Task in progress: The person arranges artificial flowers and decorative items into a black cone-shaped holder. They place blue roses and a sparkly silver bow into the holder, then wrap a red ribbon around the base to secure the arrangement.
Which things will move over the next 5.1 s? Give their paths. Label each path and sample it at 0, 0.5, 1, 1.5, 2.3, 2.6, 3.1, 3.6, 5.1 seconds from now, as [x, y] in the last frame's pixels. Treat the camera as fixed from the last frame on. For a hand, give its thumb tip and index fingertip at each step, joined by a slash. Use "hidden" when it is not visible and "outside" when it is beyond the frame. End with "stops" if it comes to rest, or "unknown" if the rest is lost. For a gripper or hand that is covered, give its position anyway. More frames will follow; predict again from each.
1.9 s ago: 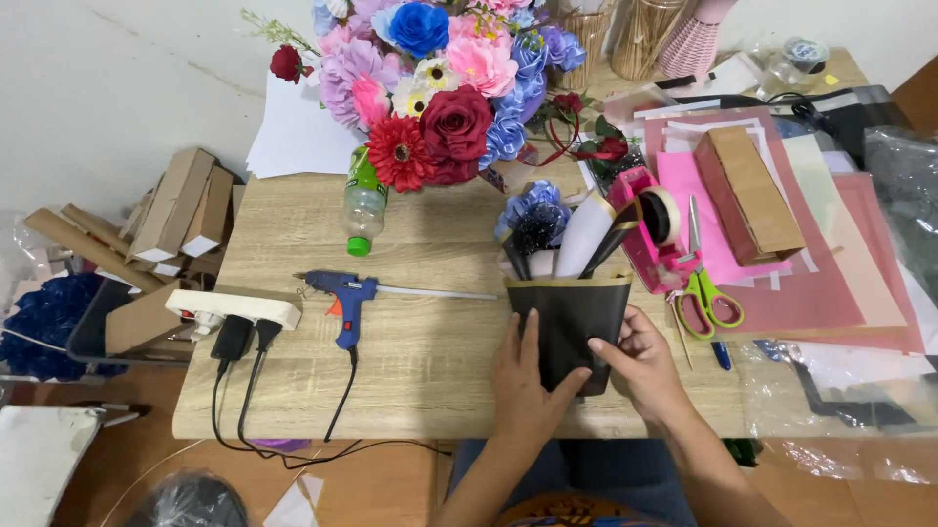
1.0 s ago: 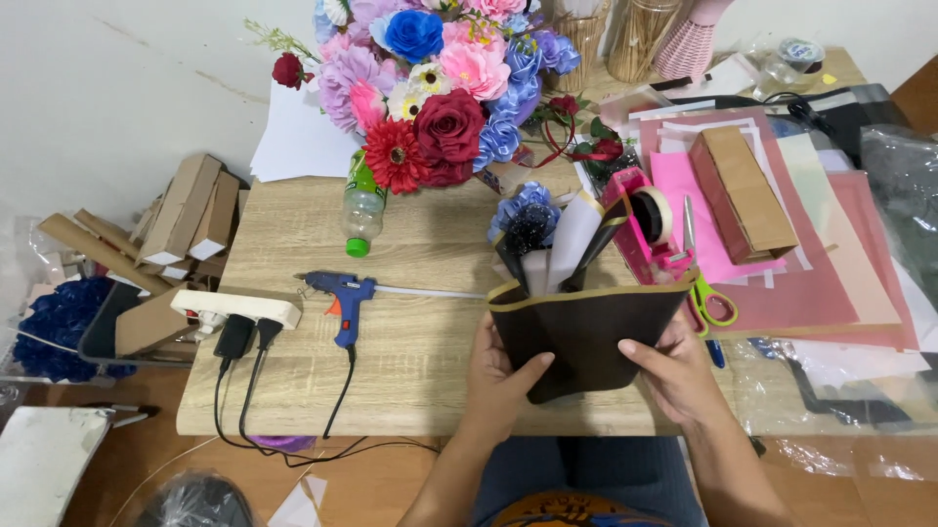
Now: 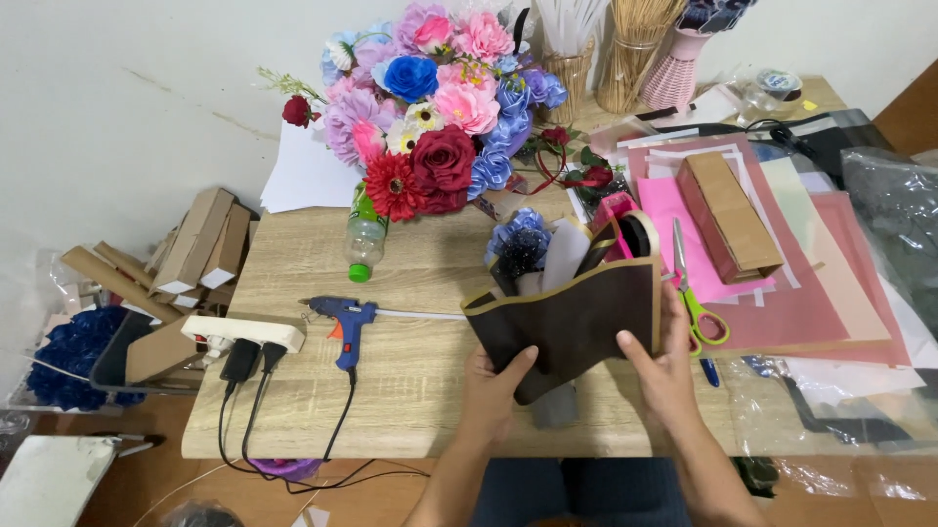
black wrapping paper with gold trim: [569, 328] [568, 349] [586, 335] [596, 317] [596, 311] [594, 316] [556, 347] [559, 369] [544, 328]
wrapped blue rose bouquet: [548, 265] [548, 265] [548, 265] [548, 265] [548, 265] [548, 265] [548, 265] [548, 265] [519, 255]
left hand: [533, 348]/[528, 328] [578, 367]/[577, 346] [588, 359]/[588, 336] [589, 342]/[573, 303] [591, 350]/[570, 308] [580, 354]/[555, 305] [554, 373]/[540, 342] [551, 388]/[543, 363] [530, 356]/[499, 322]
right hand: [622, 333]/[665, 283] [603, 374]/[613, 306] [621, 373]/[666, 302] [615, 353]/[633, 314] [610, 352]/[631, 317] [606, 361]/[628, 312] [571, 389]/[586, 350] [569, 402]/[571, 375] [558, 352]/[572, 324]

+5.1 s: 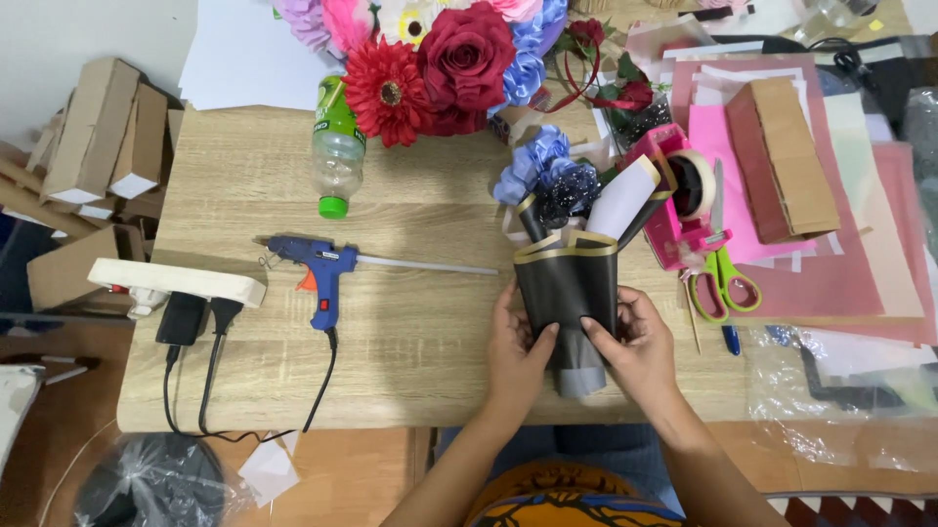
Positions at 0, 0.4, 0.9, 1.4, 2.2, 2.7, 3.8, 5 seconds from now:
black wrapping paper with gold trim: [567, 293] [577, 294] [585, 294] [582, 290] [586, 285] [578, 285] [575, 281] [577, 288]
wrapped blue rose bouquet: [569, 217] [582, 215] [605, 216] [624, 220] [638, 222] [629, 215] [606, 216] [618, 231]
left hand: [551, 326]/[512, 280] [560, 325]/[520, 280] [569, 325]/[555, 316] [576, 327]/[579, 311] [589, 329]/[603, 314] [559, 353]/[604, 313] [561, 348]/[600, 313] [560, 345]/[605, 318]
right hand: [581, 322]/[601, 290] [592, 321]/[616, 283] [598, 322]/[635, 321] [598, 321]/[611, 303] [604, 322]/[605, 307] [721, 312]/[723, 302] [724, 217]/[733, 237] [728, 261]/[728, 260]

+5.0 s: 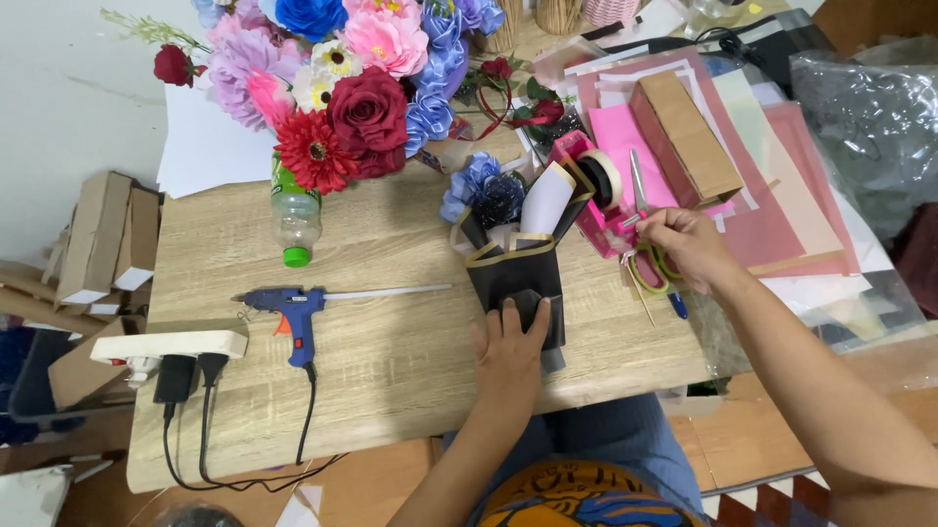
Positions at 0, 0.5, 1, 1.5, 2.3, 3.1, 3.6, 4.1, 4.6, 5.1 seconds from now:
left hand: [515, 340]/[545, 307] [517, 343]/[546, 306] [520, 345]/[552, 305] [534, 335]/[551, 304] [558, 329]/[546, 302] stops
right hand: [642, 235]/[643, 234] [644, 240]/[641, 233] [648, 259]/[652, 253] [597, 309]/[595, 304] [561, 303]/[565, 304] [552, 306]/[559, 308] [555, 307]/[559, 309] [561, 298]/[564, 304] stops

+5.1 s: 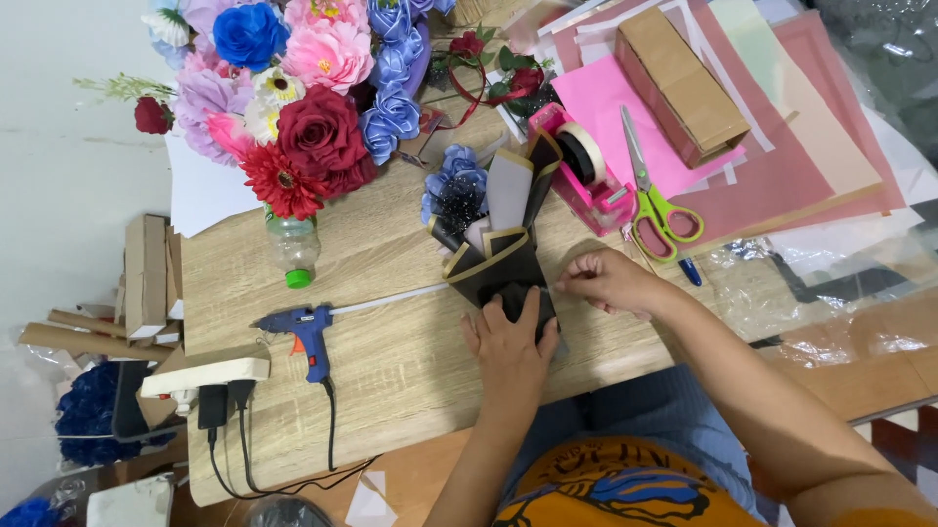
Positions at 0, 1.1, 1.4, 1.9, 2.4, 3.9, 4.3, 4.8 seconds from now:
black wrapping paper with gold trim: [498, 272] [501, 277] [498, 278] [496, 277] [493, 276] [500, 287] [521, 300] [535, 271]
wrapped blue rose bouquet: [478, 214] [480, 217] [479, 218] [478, 217] [475, 219] [474, 224] [489, 202] [497, 167]
left hand: [552, 318]/[533, 292] [556, 325]/[534, 290] [552, 324]/[527, 290] [553, 325]/[527, 290] [553, 323]/[529, 290] [558, 343]/[523, 313] [528, 358]/[512, 346] [502, 301]/[492, 293]
right hand: [559, 287]/[561, 290] [549, 289]/[550, 289] [542, 292]/[544, 289] [562, 323]/[539, 286] [562, 321]/[543, 292] [544, 322]/[544, 272] [552, 320]/[567, 303] [549, 297]/[549, 254]

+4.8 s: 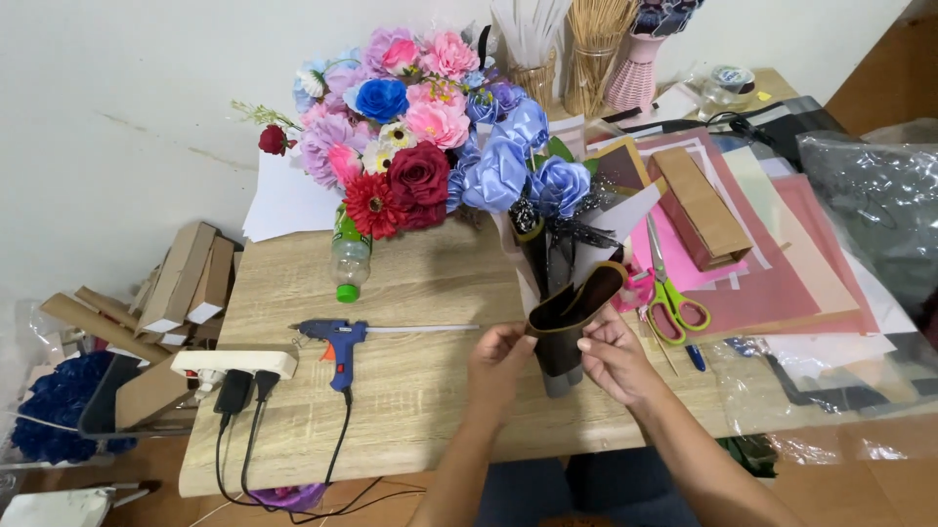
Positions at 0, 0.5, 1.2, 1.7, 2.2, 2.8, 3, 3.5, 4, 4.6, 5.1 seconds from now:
black wrapping paper with gold trim: [569, 319] [576, 336] [589, 331] [603, 292] [629, 272] [625, 271] [626, 267] [627, 269] [620, 265] [661, 283] [663, 285]
wrapped blue rose bouquet: [554, 228] [556, 239] [536, 251] [541, 235] [583, 209] [578, 211] [580, 207] [582, 208] [575, 206] [614, 220] [625, 219]
left hand: [538, 338]/[528, 331] [556, 346]/[545, 321] [557, 354]/[537, 329] [580, 324]/[556, 313] [612, 304]/[587, 283] [612, 292]/[591, 276] [613, 290]/[594, 276] [611, 290]/[592, 277] [598, 288]/[579, 284] [632, 320]/[605, 304] [638, 324]/[609, 312]
right hand: [576, 346]/[582, 307] [588, 355]/[586, 306] [578, 355]/[575, 332] [641, 269]/[640, 269] [651, 256]/[651, 267] [654, 275]/[657, 285] [653, 282]/[651, 285] [653, 296]/[650, 290] [680, 305]/[679, 307] [634, 316]/[633, 315] [645, 311]/[638, 307]

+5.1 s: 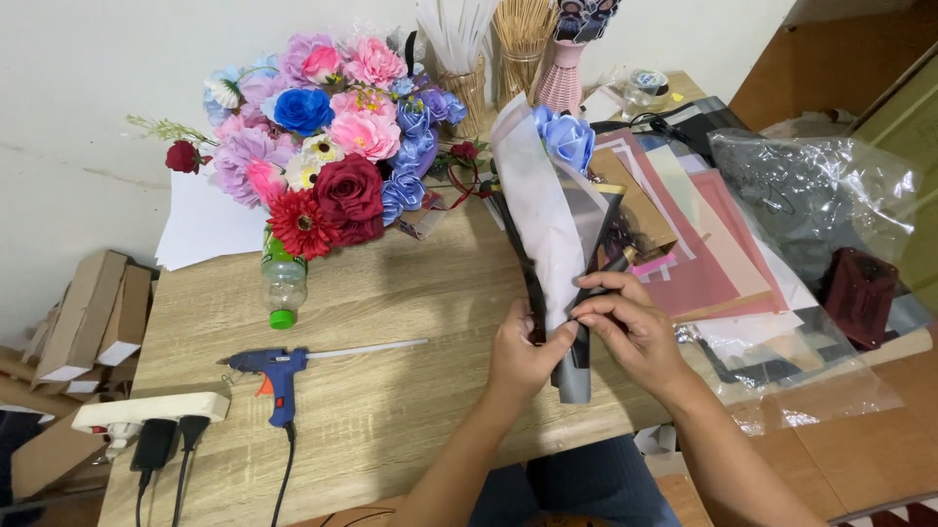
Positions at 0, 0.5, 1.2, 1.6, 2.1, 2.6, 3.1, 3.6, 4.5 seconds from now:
black wrapping paper with gold trim: [596, 285] [597, 285] [590, 292] [589, 292] [591, 290] [601, 290] [578, 303] [546, 327] [517, 313]
wrapped blue rose bouquet: [555, 222] [556, 226] [556, 232] [556, 234] [556, 232] [562, 222] [555, 223] [554, 215] [521, 213]
left hand: [577, 325]/[550, 315] [579, 328]/[551, 318] [574, 328]/[549, 321] [565, 328]/[546, 327] [559, 340]/[544, 325] [577, 354]/[547, 314] [545, 351]/[537, 311] [521, 349]/[544, 310] [493, 337]/[540, 316]
right hand: [581, 313]/[574, 310] [580, 315]/[572, 312] [585, 320]/[578, 317] [578, 330]/[571, 329] [566, 330]/[556, 324] [566, 330]/[563, 316] [633, 317]/[679, 284] [543, 341]/[555, 331] [595, 332]/[604, 300]

